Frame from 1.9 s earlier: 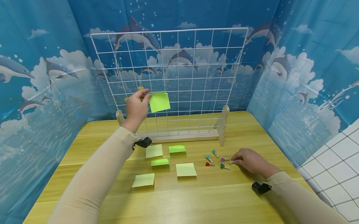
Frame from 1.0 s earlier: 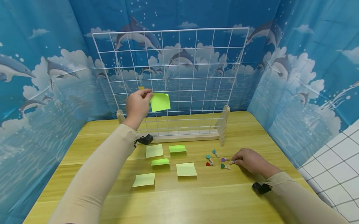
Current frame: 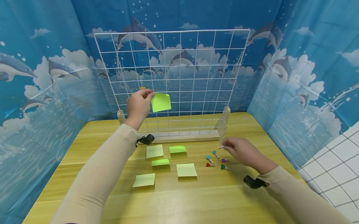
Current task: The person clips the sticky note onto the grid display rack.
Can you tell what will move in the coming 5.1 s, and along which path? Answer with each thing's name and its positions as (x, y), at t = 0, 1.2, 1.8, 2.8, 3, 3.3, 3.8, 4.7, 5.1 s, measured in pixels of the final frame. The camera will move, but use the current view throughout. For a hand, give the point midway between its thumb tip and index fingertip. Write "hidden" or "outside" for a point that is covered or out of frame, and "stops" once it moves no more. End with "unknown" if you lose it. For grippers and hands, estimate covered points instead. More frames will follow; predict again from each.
wooden clip with blue heart: (222, 147) (175, 105) (164, 93) (161, 92) stops
right hand: (229, 148) (183, 106) (172, 93) (169, 91) (169, 91) (168, 92) (168, 92) (167, 88) (166, 89)

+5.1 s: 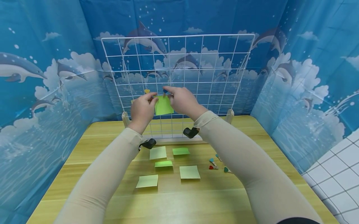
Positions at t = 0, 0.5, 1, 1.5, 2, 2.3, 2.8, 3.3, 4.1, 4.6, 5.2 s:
left hand: (163, 95) (163, 95) (163, 96) (162, 98) (160, 103) (159, 109) (161, 122) (161, 128) (162, 135) (163, 138) (163, 142)
right hand: (170, 91) (169, 93) (171, 94) (178, 98) (191, 106) (199, 111) (210, 120) (214, 126) (217, 132) (218, 135) (220, 138)

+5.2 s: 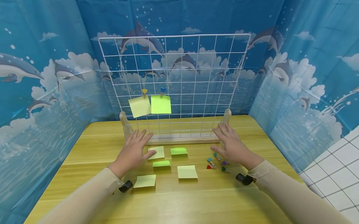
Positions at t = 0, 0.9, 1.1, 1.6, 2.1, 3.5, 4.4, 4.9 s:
right hand: (217, 138) (219, 143) (219, 144) (221, 147) (223, 149) (229, 161) stops

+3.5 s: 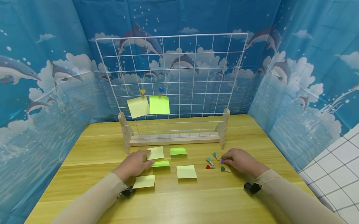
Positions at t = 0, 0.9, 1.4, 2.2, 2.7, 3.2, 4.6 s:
pale yellow sticky note: (155, 152) (155, 152) (155, 152) (155, 152) (156, 153) (156, 152) (163, 142)
wooden clip with purple heart: (224, 162) (225, 161) (226, 161) (229, 159) (230, 158) (229, 157) (221, 148)
left hand: (158, 156) (157, 154) (156, 153) (157, 152) (157, 151) (157, 148) (164, 133)
right hand: (228, 161) (229, 161) (230, 163) (233, 162) (233, 160) (233, 157) (227, 147)

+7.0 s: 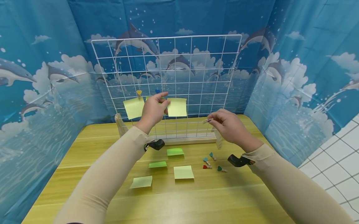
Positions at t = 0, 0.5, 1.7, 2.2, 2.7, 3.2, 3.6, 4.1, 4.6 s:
wooden clip with purple heart: (208, 121) (198, 109) (184, 92) (181, 93) stops
right hand: (214, 121) (205, 108) (190, 91) (188, 92) (186, 92) stops

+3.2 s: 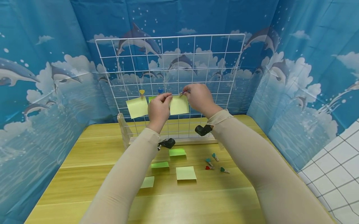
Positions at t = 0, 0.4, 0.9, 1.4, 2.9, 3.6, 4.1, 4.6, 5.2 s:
left hand: (178, 94) (177, 94) (178, 95) (177, 95) (177, 94) (177, 95) (175, 96) (171, 99) (165, 113)
right hand: (188, 92) (188, 92) (188, 92) (187, 91) (185, 89) (186, 90) (186, 90) (189, 93) (201, 106)

